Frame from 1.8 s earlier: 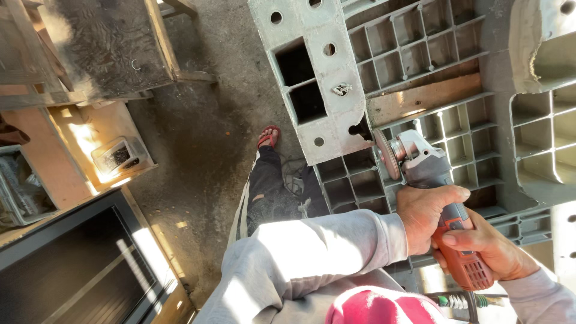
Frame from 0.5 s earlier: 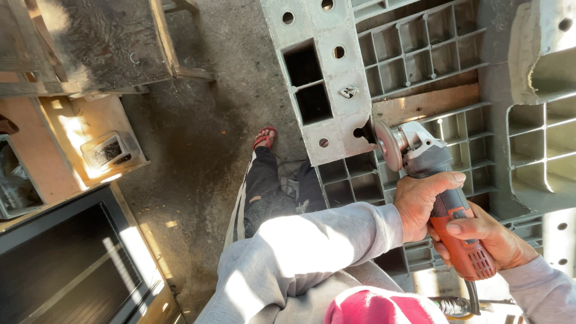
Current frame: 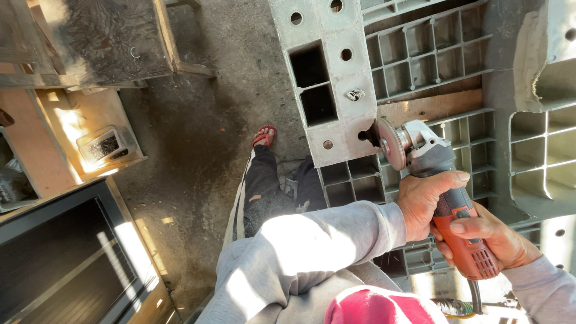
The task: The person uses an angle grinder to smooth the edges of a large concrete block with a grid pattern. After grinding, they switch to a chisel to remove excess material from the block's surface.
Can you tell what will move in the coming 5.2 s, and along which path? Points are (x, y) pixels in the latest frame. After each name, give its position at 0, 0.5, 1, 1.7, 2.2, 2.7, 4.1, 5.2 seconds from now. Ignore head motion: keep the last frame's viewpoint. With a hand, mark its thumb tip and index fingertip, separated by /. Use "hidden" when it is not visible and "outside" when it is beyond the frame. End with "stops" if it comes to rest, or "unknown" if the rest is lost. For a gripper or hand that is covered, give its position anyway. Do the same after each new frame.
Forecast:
orange and gray angle grinder: (447, 196) (448, 196) (447, 195) (446, 220) (443, 193) (435, 193) (425, 197) (420, 186)
left hand: (461, 175)/(459, 191) (460, 175)/(459, 189) (461, 174)/(460, 188) (463, 201)/(463, 217) (455, 172)/(457, 179) (441, 169)/(446, 174) (432, 170)/(439, 180) (421, 155)/(430, 170)
right hand: (457, 226)/(435, 222) (457, 226)/(435, 221) (457, 224)/(434, 220) (457, 248)/(435, 242) (452, 219)/(433, 217) (436, 214)/(425, 214) (422, 217)/(410, 188) (415, 202)/(408, 199)

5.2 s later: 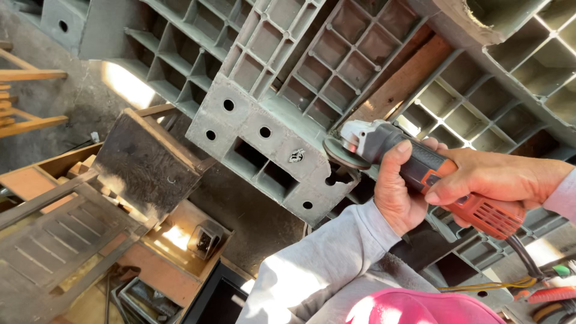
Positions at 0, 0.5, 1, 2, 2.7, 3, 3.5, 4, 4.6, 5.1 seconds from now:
orange and gray angle grinder: (430, 173) (431, 180) (435, 192) (428, 185) (432, 181) (457, 196) (436, 177) (451, 190) (439, 187) (450, 194)
left hand: (403, 147)/(431, 149) (403, 152)/(432, 155) (413, 162)/(441, 161) (413, 158)/(436, 164) (411, 156)/(437, 161) (439, 167)/(460, 174) (414, 145)/(438, 155) (429, 162)/(452, 164) (418, 155)/(443, 155) (431, 164)/(450, 170)
right hand: (432, 195)/(436, 185) (430, 204)/(423, 170) (441, 223)/(440, 206) (434, 220)/(443, 213) (436, 213)/(439, 194) (464, 223)/(457, 207) (441, 200)/(449, 194) (461, 213)/(463, 208) (438, 209)/(441, 199) (454, 218)/(461, 203)

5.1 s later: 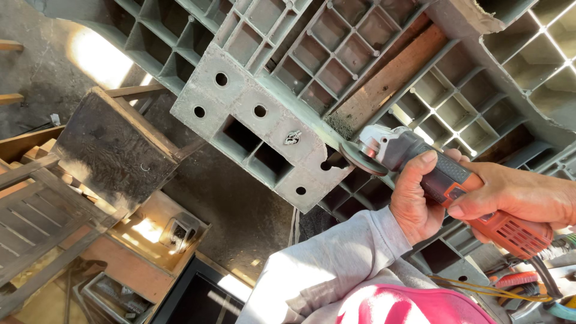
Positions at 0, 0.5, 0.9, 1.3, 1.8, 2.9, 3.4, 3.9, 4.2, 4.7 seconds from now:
orange and gray angle grinder: (446, 186) (439, 175) (440, 175) (434, 177) (429, 163) (446, 173) (452, 183) (458, 196) (450, 206) (454, 208)
left hand: (430, 156)/(447, 162) (414, 148)/(442, 153) (415, 151)/(442, 156) (414, 156)/(444, 156) (406, 140)/(433, 142) (427, 145)/(446, 148) (433, 152)/(451, 155) (441, 166)/(461, 173) (445, 181)/(460, 183) (452, 184)/(460, 185)
right hand: (451, 210)/(454, 195) (440, 204)/(441, 184) (440, 212)/(445, 194) (443, 216)/(445, 195) (429, 193)/(436, 179) (456, 196)/(456, 196) (461, 203)/(462, 203) (470, 223)/(467, 215) (468, 232)/(461, 227) (466, 235)/(452, 226)

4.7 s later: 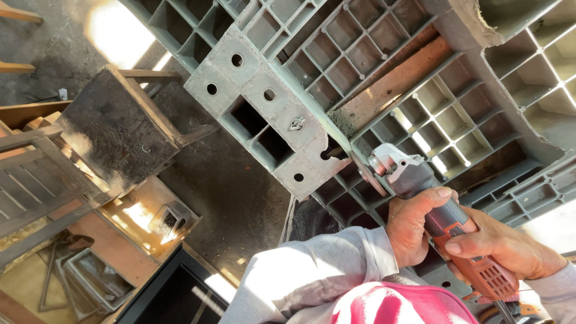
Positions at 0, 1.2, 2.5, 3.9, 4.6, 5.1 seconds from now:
orange and gray angle grinder: (442, 218) (423, 170) (439, 191) (429, 170) (436, 186) (444, 199)
left hand: (442, 192)/(449, 196) (405, 144)/(429, 152) (426, 161)/(449, 170) (414, 143)/(427, 145) (423, 161)/(433, 160) (441, 171)/(443, 177)
right hand: (451, 245)/(439, 237) (424, 200)/(428, 192) (448, 224)/(446, 206) (441, 193)/(440, 194) (449, 211)/(442, 203) (465, 224)/(457, 229)

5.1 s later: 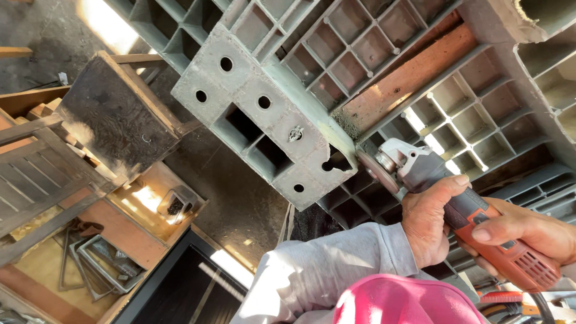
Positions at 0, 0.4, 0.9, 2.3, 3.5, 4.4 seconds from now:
orange and gray angle grinder: (459, 207) (443, 165) (431, 161) (425, 167) (451, 180) (451, 172)
left hand: (459, 180)/(460, 184) (432, 132)/(433, 138) (424, 129)/(425, 136) (427, 153)/(427, 157) (450, 159)/(463, 161) (444, 155)/(460, 148)
right hand: (481, 234)/(470, 236) (458, 185)/(446, 197) (443, 177)/(436, 194) (436, 209)/(421, 206) (465, 210)/(457, 203) (468, 203)/(461, 197)

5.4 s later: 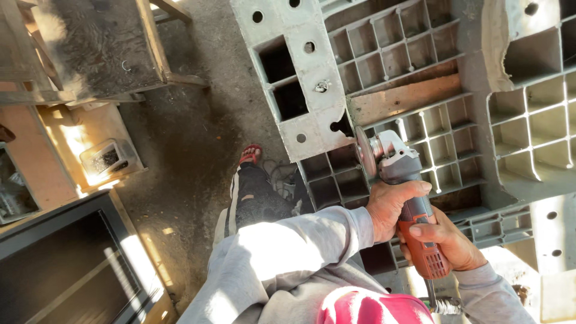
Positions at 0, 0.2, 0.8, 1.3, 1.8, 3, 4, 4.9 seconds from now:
orange and gray angle grinder: (411, 202) (411, 197) (414, 197) (416, 197) (418, 198) (417, 213) (412, 191) (413, 191)
left hand: (423, 186)/(421, 190) (424, 183)/(423, 186) (426, 184)/(424, 184) (428, 184)/(426, 185) (429, 184)/(429, 188) (430, 195)/(428, 197) (421, 174)/(421, 181) (423, 175)/(424, 181)
right hand: (415, 229)/(401, 222) (415, 227)/(402, 224) (418, 227)/(404, 220) (419, 227)/(406, 221) (422, 227)/(407, 220) (426, 240)/(409, 236) (419, 216)/(402, 219) (422, 220)/(407, 219)

